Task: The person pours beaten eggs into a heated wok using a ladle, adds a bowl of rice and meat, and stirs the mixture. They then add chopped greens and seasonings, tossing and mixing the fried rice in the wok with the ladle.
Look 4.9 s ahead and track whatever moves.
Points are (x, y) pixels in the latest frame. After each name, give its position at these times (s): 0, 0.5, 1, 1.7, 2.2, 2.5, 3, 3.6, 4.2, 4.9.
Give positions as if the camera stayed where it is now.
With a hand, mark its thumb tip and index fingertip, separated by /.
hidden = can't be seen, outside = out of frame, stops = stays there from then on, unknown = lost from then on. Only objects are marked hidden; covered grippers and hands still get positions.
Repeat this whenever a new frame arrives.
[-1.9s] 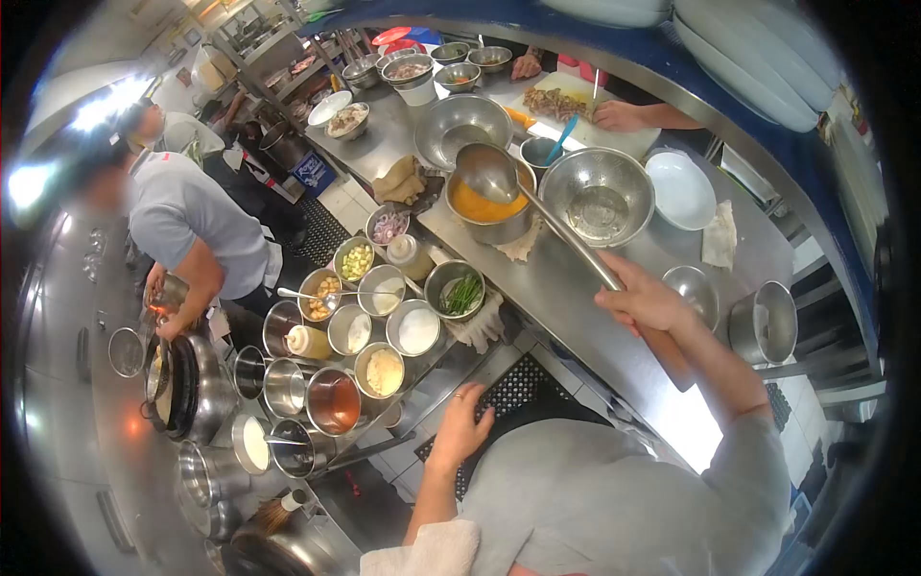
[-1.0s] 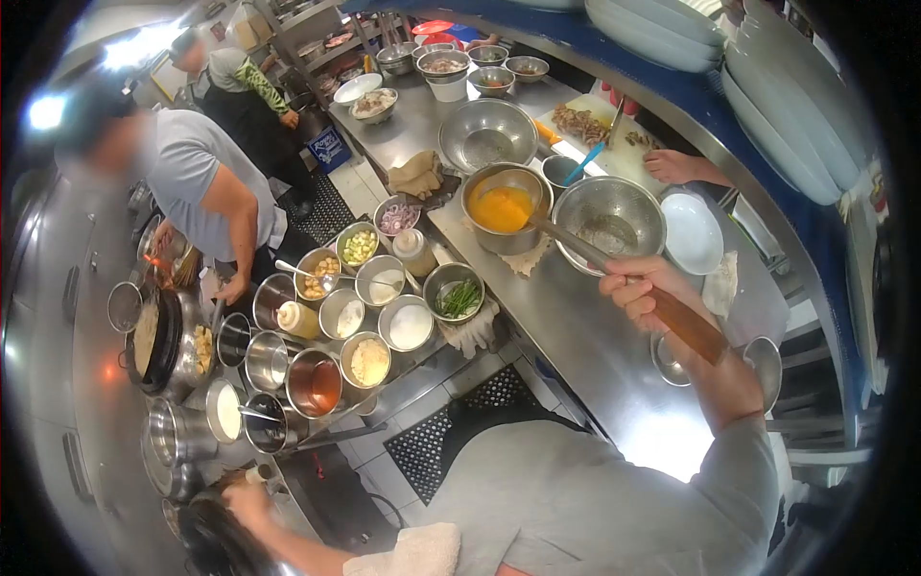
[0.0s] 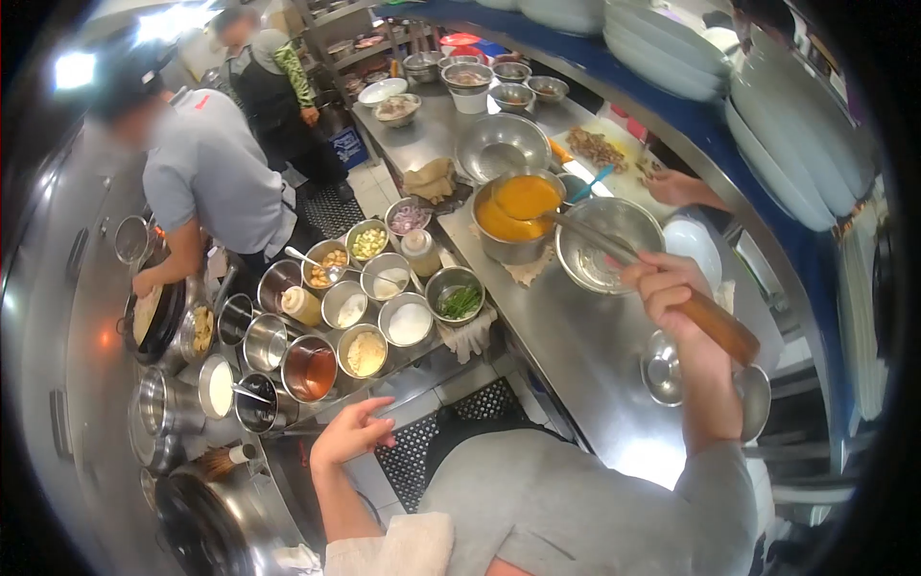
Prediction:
long steel ladle with wooden handle: (612, 248) (582, 236) (549, 240) (543, 270) (563, 247) (602, 220) (643, 323) outside (163, 538) (189, 509)
steel bowl for rice and meat: (397, 109) (397, 109) (394, 102) (397, 116) (377, 119) (399, 159) (486, 248) (231, 512) outside outside
left hand: (391, 424)/(393, 403) (376, 172)/(380, 178) (405, 120)/(407, 121) (392, 124)/(391, 125) (357, 139)/(362, 134) (374, 181)/(378, 174) (470, 268)/(473, 256) (248, 509)/(244, 497) outside outside
right hand: (649, 252)/(627, 260) (632, 252)/(591, 254) (573, 258)/(550, 256) (551, 272)/(539, 274) (604, 274)/(572, 263) (678, 255)/(630, 243) (754, 375)/(684, 365) outside (152, 535)/(162, 549) (198, 504)/(181, 505)

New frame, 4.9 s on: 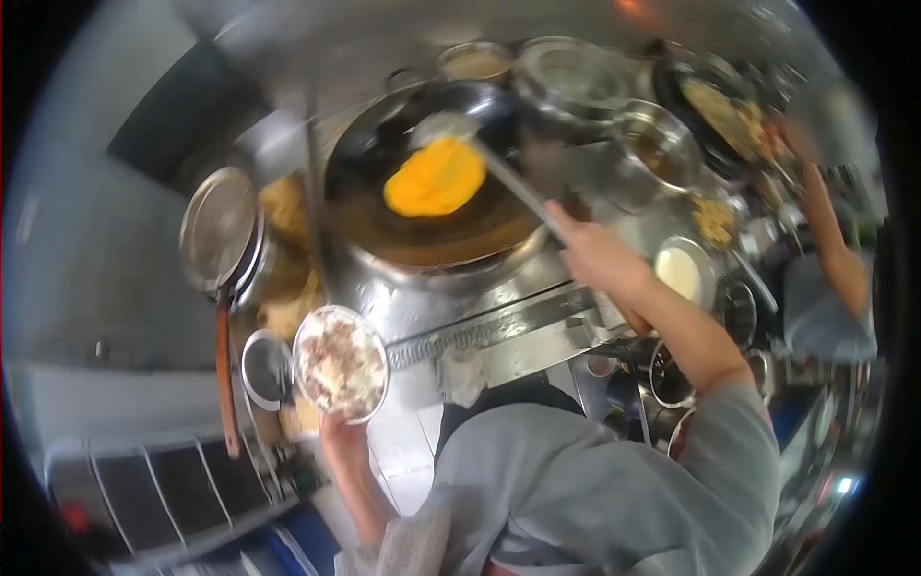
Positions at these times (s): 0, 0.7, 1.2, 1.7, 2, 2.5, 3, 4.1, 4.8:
long steel ladle with wooden handle: (530, 199) (530, 219) (530, 219) (530, 219) (530, 219) (530, 219) (530, 219) (530, 219) (548, 195)
steel bowl for rice and meat: (341, 364) (333, 374) (350, 400) (350, 398) (350, 404) (357, 393) (372, 353) (364, 374) (362, 333)
left hand: (342, 414)/(330, 385) (345, 418)/(336, 396) (365, 441)/(350, 422) (364, 437)/(350, 416) (367, 444)/(351, 421) (368, 435)/(357, 413) (365, 398)/(359, 370) (369, 422)/(362, 400) (393, 339)/(379, 321)
right hand: (567, 256)/(554, 205) (579, 346)/(569, 352) (587, 357)/(578, 362) (589, 356)/(582, 361) (586, 354)/(580, 359) (563, 383)/(562, 378) (589, 437)/(581, 434) (558, 321)/(557, 324) (597, 245)/(586, 220)

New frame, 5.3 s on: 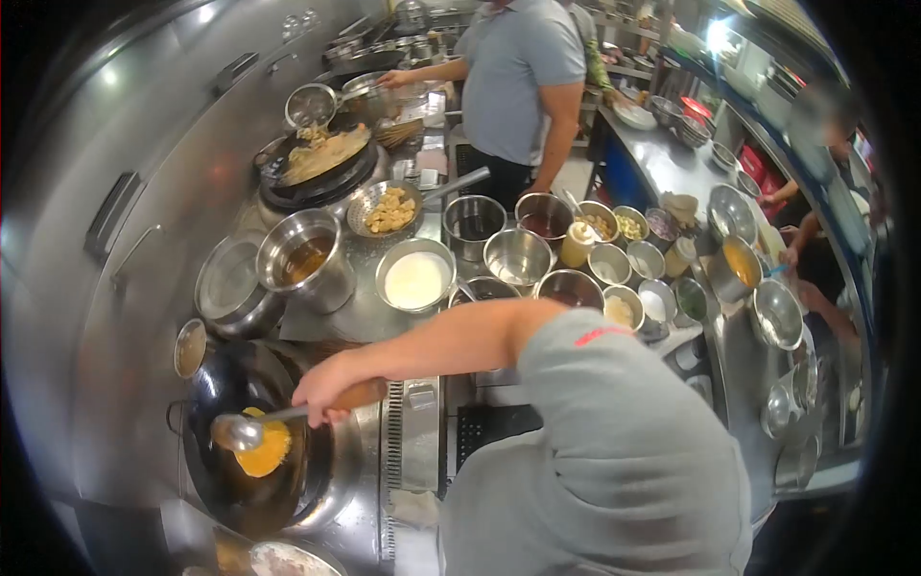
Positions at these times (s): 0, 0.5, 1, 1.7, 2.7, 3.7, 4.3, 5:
long steel ladle with wooden handle: (295, 413) (303, 396) (297, 401) (327, 407) (311, 391) (288, 396) (303, 415) (304, 400)
steel bowl for rice and meat: (295, 562) outside outside outside outside outside outside outside
left hand: (331, 553)/(314, 546) outside outside outside outside outside outside outside
right hand: (319, 429)/(318, 421) (335, 406)/(296, 393) (322, 403)/(294, 396) (359, 415)/(318, 407) (345, 399)/(297, 397) (334, 418)/(289, 412) (349, 433)/(304, 421) (354, 403)/(311, 397)

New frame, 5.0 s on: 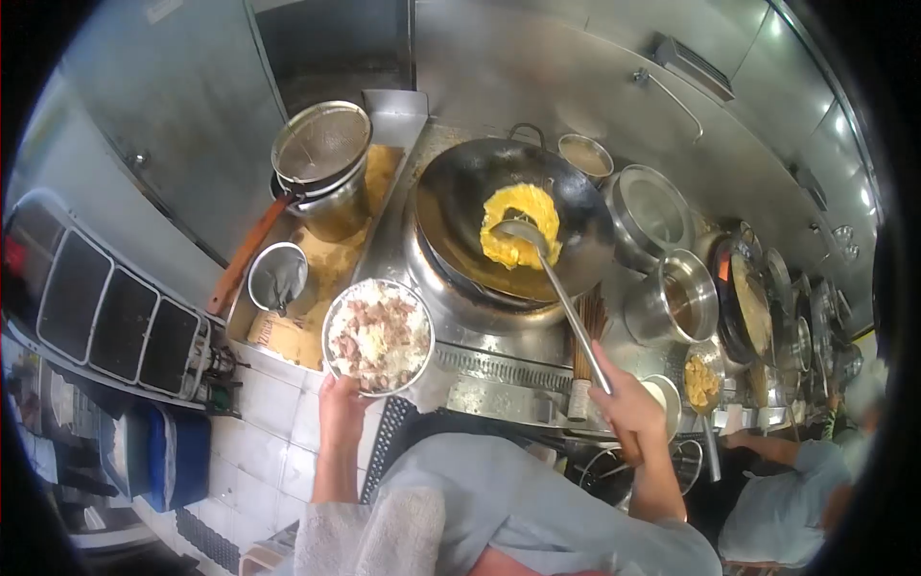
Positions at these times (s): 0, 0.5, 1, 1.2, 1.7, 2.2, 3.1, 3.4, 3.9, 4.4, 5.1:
long steel ladle with wooden handle: (570, 311) (553, 270) (566, 276) (568, 333) (567, 288) (578, 291) (570, 296) (577, 290) (577, 289) (592, 332) (609, 294)
steel bowl for rice and meat: (377, 337) (384, 317) (382, 325) (383, 325) (384, 327) (388, 326) (384, 296) (383, 293) (417, 253) (521, 162) (559, 87)
left hand: (358, 383)/(358, 355) (346, 362)/(351, 341) (339, 362)/(343, 334) (340, 363)/(347, 337) (343, 365)/(348, 338) (353, 375)/(348, 348) (340, 341)/(343, 316) (341, 334)/(345, 310) (360, 283)/(369, 267) (470, 167)/(474, 162) (504, 88)/(509, 85)
right hand: (594, 394)/(598, 344) (567, 329)/(572, 286) (563, 336)/(577, 290) (582, 398)/(593, 344) (572, 345)/(581, 308) (599, 364)/(597, 324) (581, 364)/(586, 320) (580, 350)/(589, 311) (579, 353)/(589, 310) (575, 396)/(594, 365) (638, 387)/(639, 335)

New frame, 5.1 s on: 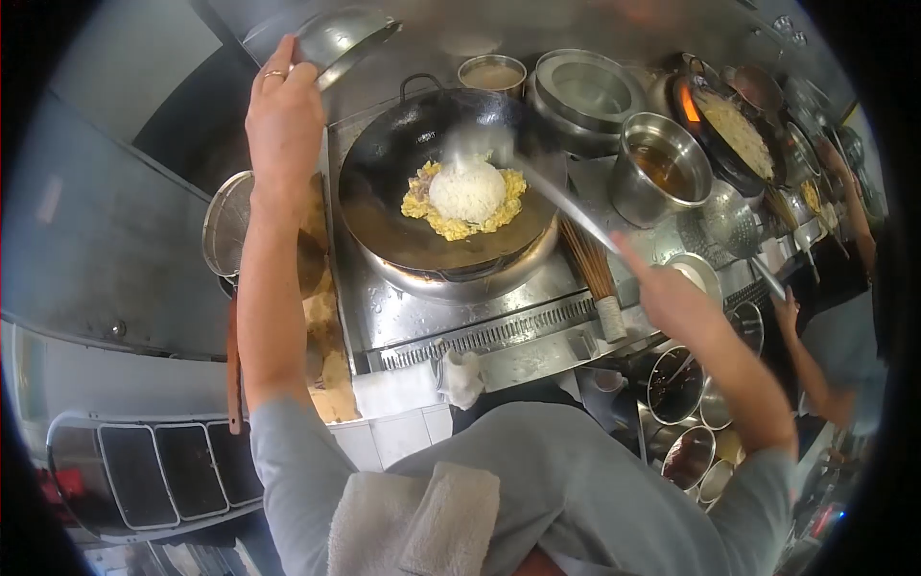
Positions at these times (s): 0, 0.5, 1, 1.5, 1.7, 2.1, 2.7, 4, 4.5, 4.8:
long steel ladle with wooden handle: (568, 209) (529, 238) hidden hidden hidden hidden (525, 245) (534, 269) stops
steel bowl for rice and meat: (343, 43) (393, 126) (584, 470) outside stops
steel bowl for chopped meat: hidden hidden outside outside outside outside (365, 134) (615, 531) outside outside
left hand: (308, 84)/(311, 77) (369, 158)/(379, 140) (558, 468)/(574, 456) outside outside outside (344, 159)/(327, 121) (595, 521)/(609, 513) outside outside
right hand: (654, 294)/(626, 236) (565, 288)/(539, 246) outside outside outside outside (566, 316)/(577, 282) (502, 558)/(512, 554) outside outside

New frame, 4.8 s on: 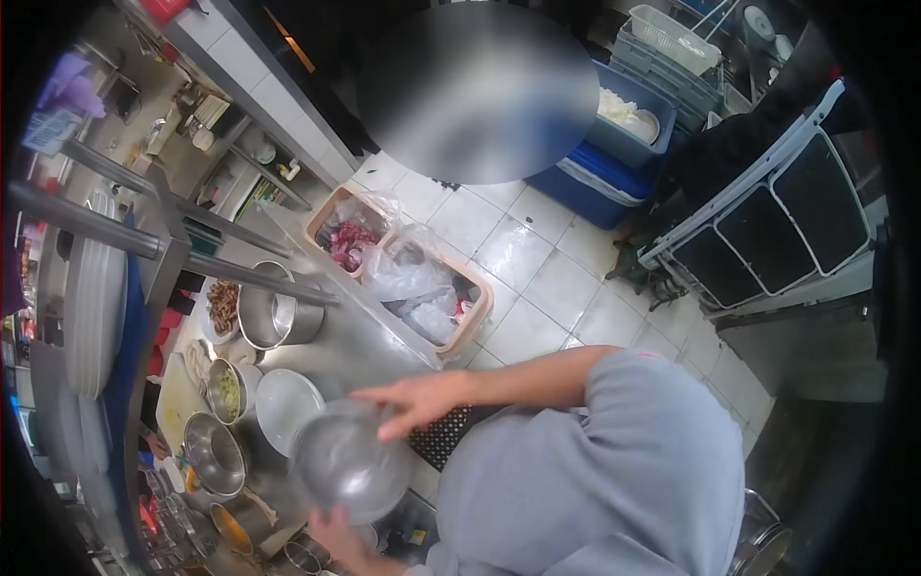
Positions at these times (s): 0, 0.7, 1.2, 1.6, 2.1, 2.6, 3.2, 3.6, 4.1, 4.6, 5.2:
left hand: (343, 499)/(332, 484) (426, 536)/(428, 536) outside outside outside outside outside outside outside stops
right hand: (398, 414)/(374, 379) (480, 340)/(474, 328) outside outside outside outside outside outside outside unknown

